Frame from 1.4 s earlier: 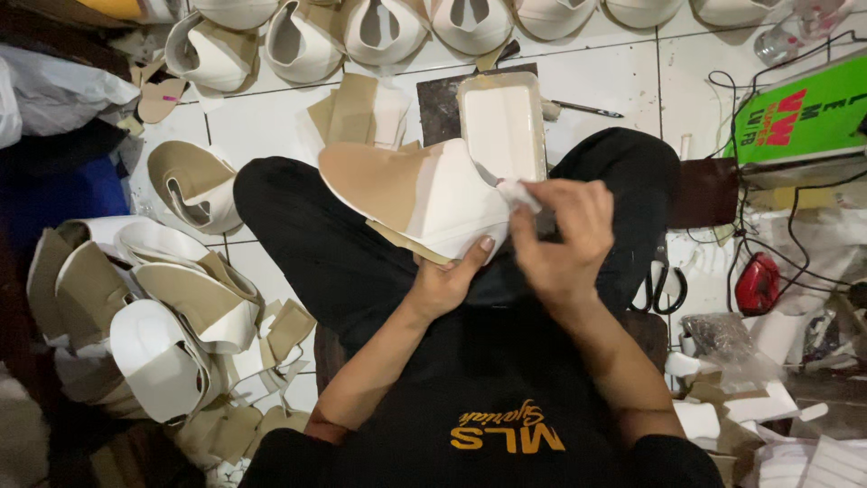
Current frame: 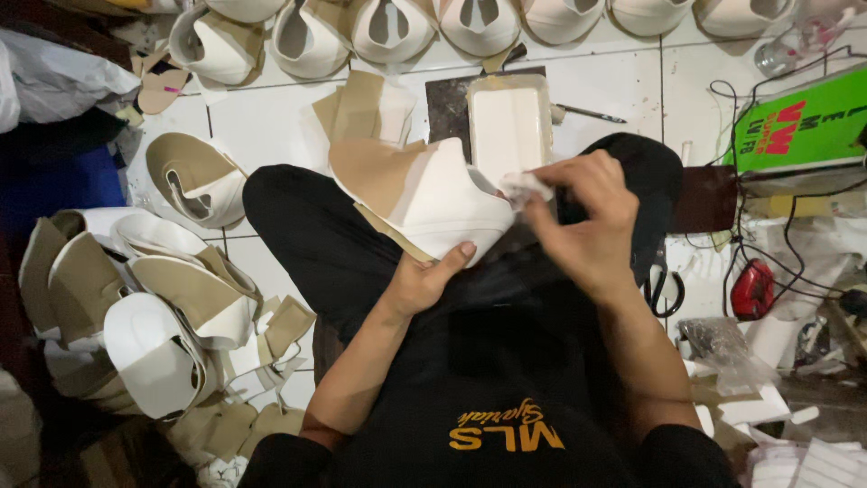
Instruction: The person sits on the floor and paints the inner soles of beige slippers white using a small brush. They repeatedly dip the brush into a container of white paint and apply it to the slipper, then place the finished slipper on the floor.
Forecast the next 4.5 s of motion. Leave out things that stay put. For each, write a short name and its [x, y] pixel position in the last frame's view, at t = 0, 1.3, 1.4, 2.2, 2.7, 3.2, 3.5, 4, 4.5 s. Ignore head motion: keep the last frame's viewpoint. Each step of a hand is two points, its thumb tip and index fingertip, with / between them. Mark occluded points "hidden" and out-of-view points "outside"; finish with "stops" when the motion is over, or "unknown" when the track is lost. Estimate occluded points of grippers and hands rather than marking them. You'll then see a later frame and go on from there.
beige and white slipper upper: [423, 199] [392, 174] [399, 175] [425, 184] [427, 197] [444, 206] [427, 201] [445, 203] [439, 189]
small white paint applicator: [526, 187] [519, 182] [525, 179] [547, 157] [473, 205] [481, 174] [480, 196] [511, 134] [449, 231]
left hand: [470, 256]/[469, 216] [398, 217]/[379, 168] [404, 211]/[390, 167] [426, 207]/[417, 164] [441, 222]/[444, 183] [444, 231]/[455, 200] [433, 224]/[434, 181] [452, 234]/[455, 190] [403, 185]/[456, 160]
right hand: [518, 202]/[523, 189] [522, 191]/[528, 181] [528, 194]/[533, 183] [547, 176]/[552, 160] [491, 203]/[487, 196] [489, 190]/[487, 190] [482, 219]/[475, 212] [518, 148]/[514, 138] [465, 231]/[462, 224]

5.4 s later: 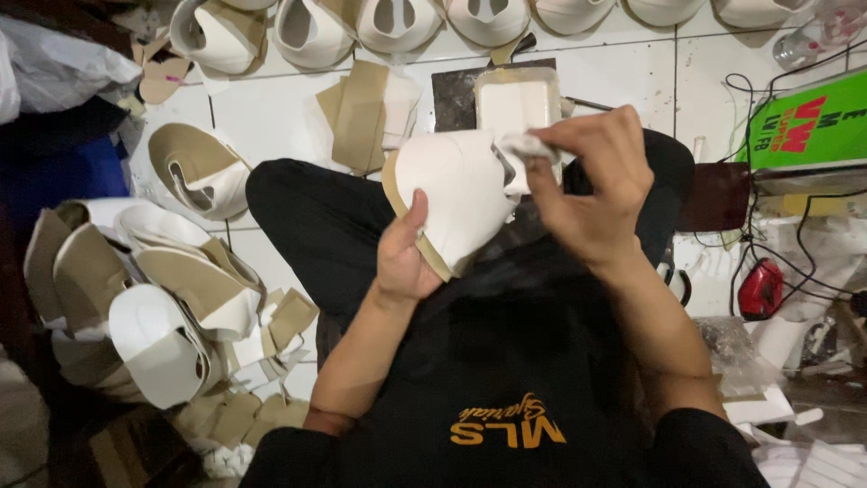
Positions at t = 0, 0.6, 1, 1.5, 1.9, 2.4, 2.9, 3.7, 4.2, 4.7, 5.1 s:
beige and white slipper upper: [447, 197] [332, 162] [322, 167] [324, 162] [353, 144] [415, 179] [392, 172] [352, 161] [418, 187] [445, 226] [436, 221]
small white paint applicator: [526, 145] [532, 199] [505, 216] [495, 211] [557, 177] [457, 173] [544, 109] [522, 178] [538, 177] [474, 165] [500, 216]
left hand: [422, 203]/[453, 170] [245, 163]/[268, 125] [233, 179]/[264, 139] [238, 189]/[270, 145] [337, 192]/[325, 145] [376, 202]/[401, 162] [311, 162]/[361, 135] [315, 163]/[349, 118] [398, 152]/[427, 150] [478, 193]/[499, 216] [452, 182]/[497, 203]
right hand: [530, 152]/[531, 144] [538, 215]/[546, 199] [508, 228]/[515, 219] [502, 230]/[502, 221] [563, 201]/[575, 184] [445, 202]/[455, 194] [554, 126]/[559, 111] [532, 191]/[535, 177] [551, 187]/[553, 176] [494, 168]/[485, 170] [517, 213]/[496, 209]

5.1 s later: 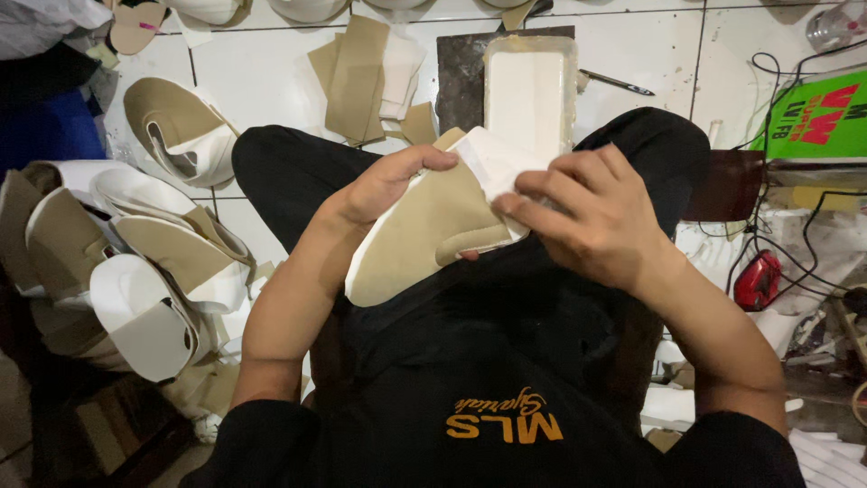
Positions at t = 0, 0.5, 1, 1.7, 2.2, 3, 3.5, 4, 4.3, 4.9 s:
beige and white slipper upper: [436, 210] [443, 212] [436, 217] [451, 252] [465, 204] [469, 190] [484, 195] [487, 214] [485, 219] [497, 200]
small white paint applicator: [507, 210] [507, 207] [519, 224] [479, 184] [541, 218] [565, 186] [528, 194] [552, 173] [551, 213] [504, 199]
left hand: [455, 168]/[503, 192] [447, 164]/[498, 190] [430, 158]/[456, 169] [465, 201]/[504, 219] [441, 209]/[471, 186] [462, 224]/[465, 193] [489, 239]/[491, 208] [468, 243]/[476, 212] [470, 231]/[471, 202] [496, 236]/[497, 199]
right hand: [525, 209]/[503, 203] [534, 224]/[509, 215] [543, 249]/[520, 242] [496, 204]/[496, 192] [562, 230]/[551, 219] [558, 197]/[567, 198] [536, 194]/[545, 194] [568, 179]/[566, 181] [586, 221]/[552, 225] [524, 210]/[516, 213]

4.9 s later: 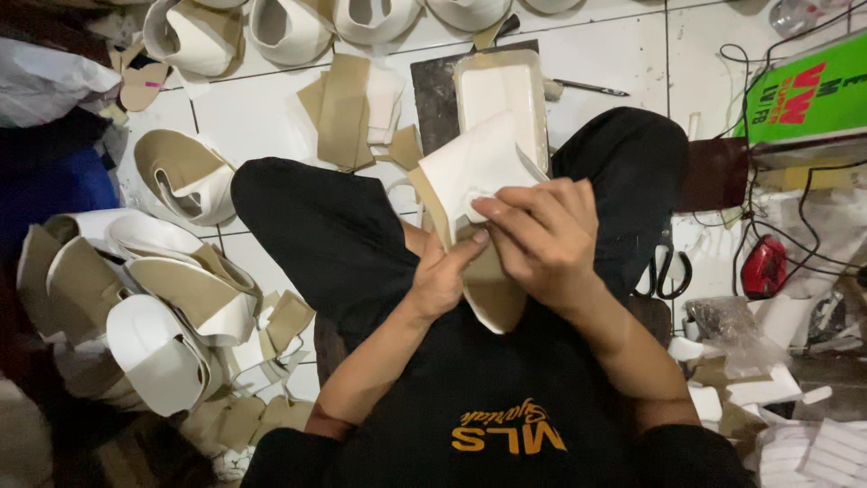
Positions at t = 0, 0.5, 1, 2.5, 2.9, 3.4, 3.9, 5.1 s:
beige and white slipper upper: [481, 210] [480, 206] [477, 219] [459, 214] [458, 222] [455, 219] [438, 183] [435, 151]
small white paint applicator: [475, 205] [447, 232] [483, 220] [477, 214] [509, 191] [518, 184] [470, 200] [511, 166]
left hand: [484, 245]/[481, 210] [479, 252]/[485, 220] [476, 250]/[479, 221] [468, 262]/[470, 216] [397, 197]/[469, 175] [389, 194]/[448, 167] [415, 205]/[442, 165] [484, 211]/[476, 160]
right hand: [496, 213]/[488, 217] [486, 210]/[482, 221] [497, 223]/[485, 227] [488, 215]/[478, 217] [527, 205]/[517, 204] [530, 202]/[528, 192] [489, 201]/[483, 203] [527, 174]/[519, 155]

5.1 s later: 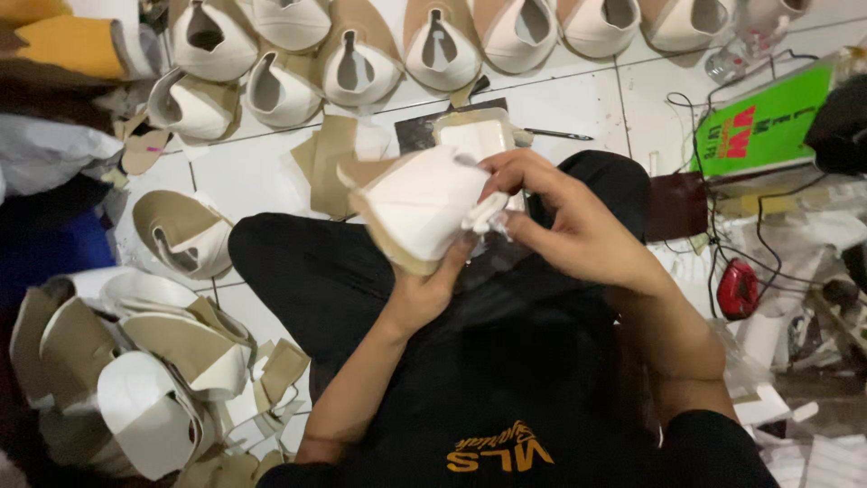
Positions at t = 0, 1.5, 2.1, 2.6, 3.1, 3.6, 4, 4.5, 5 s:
beige and white slipper upper: [420, 201] outside [376, 22] [376, 22] [376, 22] [376, 22] [376, 22] hidden hidden
small white paint applicator: [486, 213] [354, 23] [555, 163] [484, 163] [492, 178] [496, 214] [508, 211] [524, 187] [473, 180]
beige and white slipper upper: [183, 233] [183, 233] [159, 229] [278, 264] [270, 275] [297, 275] [336, 188] [387, 171] [409, 170]
left hand: [468, 251]/[458, 206] [219, 263]/[174, 256] [184, 257]/[160, 253] [271, 280]/[222, 293] [247, 299]/[226, 301] [253, 298]/[278, 277] [318, 215]/[332, 179] [401, 195]/[389, 173] [436, 202]/[424, 176]
right hand: [501, 219]/[493, 202] [367, 30]/[360, 22] [559, 181]/[559, 163] [490, 171]/[494, 167] [500, 193]/[504, 181] [502, 230]/[505, 220] [511, 226]/[511, 207] [528, 204]/[530, 192] [481, 193]/[481, 179]

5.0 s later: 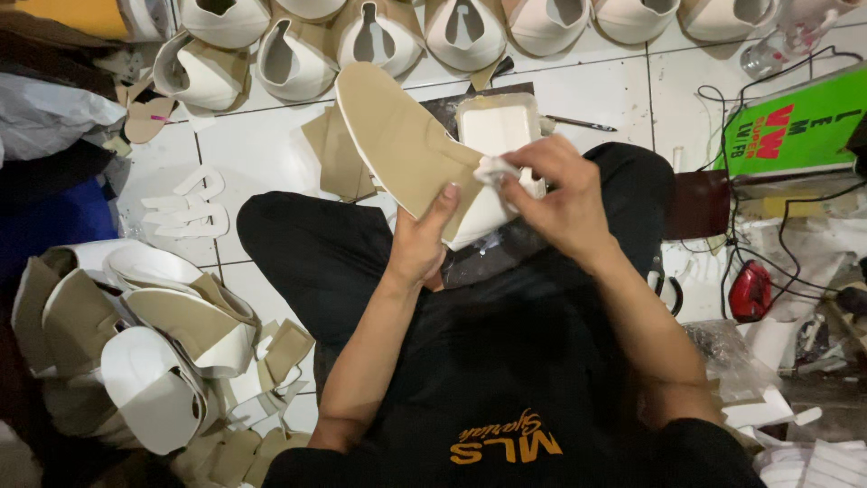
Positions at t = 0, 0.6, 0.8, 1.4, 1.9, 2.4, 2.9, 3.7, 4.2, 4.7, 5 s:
small white paint applicator: [494, 171] [460, 239] [470, 216] [509, 173] [472, 232] [497, 183] [502, 135] [516, 208] [471, 220] [459, 209] [476, 216]
beige and white slipper upper: [423, 156] [427, 169] [422, 164] [443, 180] [421, 184] [430, 188] [375, 198] [392, 188] [455, 203] [448, 198] [427, 190]
left hand: [451, 192]/[439, 163] [442, 183]/[445, 166] [446, 190]/[453, 174] [453, 215]/[447, 184] [432, 199]/[429, 173] [442, 221]/[431, 187] [352, 211]/[358, 179] [405, 233]/[401, 188] [456, 265]/[472, 244] [445, 246]/[455, 224] [436, 234]/[436, 198]
right hand: [501, 185]/[502, 171] [472, 244]/[471, 238] [477, 241]/[476, 239] [521, 180]/[515, 172] [482, 244]/[474, 238] [505, 191]/[504, 180] [511, 143]/[512, 133] [521, 220]/[521, 208] [483, 219]/[473, 212] [476, 213]/[465, 212] [502, 225]/[478, 224]

